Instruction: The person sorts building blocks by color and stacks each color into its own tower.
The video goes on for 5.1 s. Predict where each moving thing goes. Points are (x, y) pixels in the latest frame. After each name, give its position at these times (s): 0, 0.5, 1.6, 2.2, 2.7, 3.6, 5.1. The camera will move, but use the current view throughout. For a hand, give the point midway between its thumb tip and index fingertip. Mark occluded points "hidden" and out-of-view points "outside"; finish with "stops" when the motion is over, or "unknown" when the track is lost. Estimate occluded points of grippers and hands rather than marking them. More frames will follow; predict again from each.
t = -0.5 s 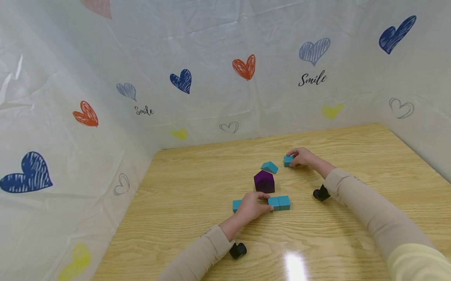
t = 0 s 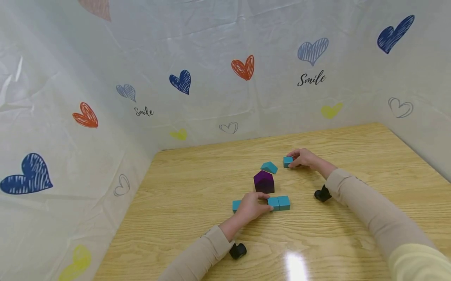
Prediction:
teal cube block: (288, 162) (290, 162) (287, 187) (284, 195) stops
right hand: (287, 162) (289, 163) (286, 189) (283, 198) stops

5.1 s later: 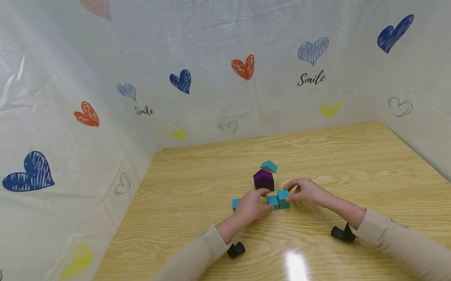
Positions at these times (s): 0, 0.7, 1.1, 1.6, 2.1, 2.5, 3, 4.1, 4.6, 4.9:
teal cube block: (236, 204) (236, 204) (236, 204) (237, 205) (239, 202) (249, 198) (259, 195) (273, 196) stops
left hand: (270, 200) (240, 200) (236, 205) (236, 207) (237, 204) (247, 199) (258, 197) (272, 199) stops

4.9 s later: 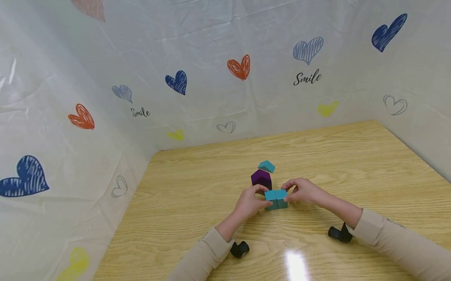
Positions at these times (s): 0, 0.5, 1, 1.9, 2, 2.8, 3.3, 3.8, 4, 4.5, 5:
teal triangular roof block: (266, 166) (266, 166) (266, 166) (265, 164) (265, 164) (271, 161) (278, 162) (281, 171) (281, 174) (278, 185) (275, 190)
right hand: (282, 197) (281, 196) (279, 169) (267, 166) (267, 166) (274, 161) (282, 164) (285, 172) (284, 176) (282, 186) (279, 192)

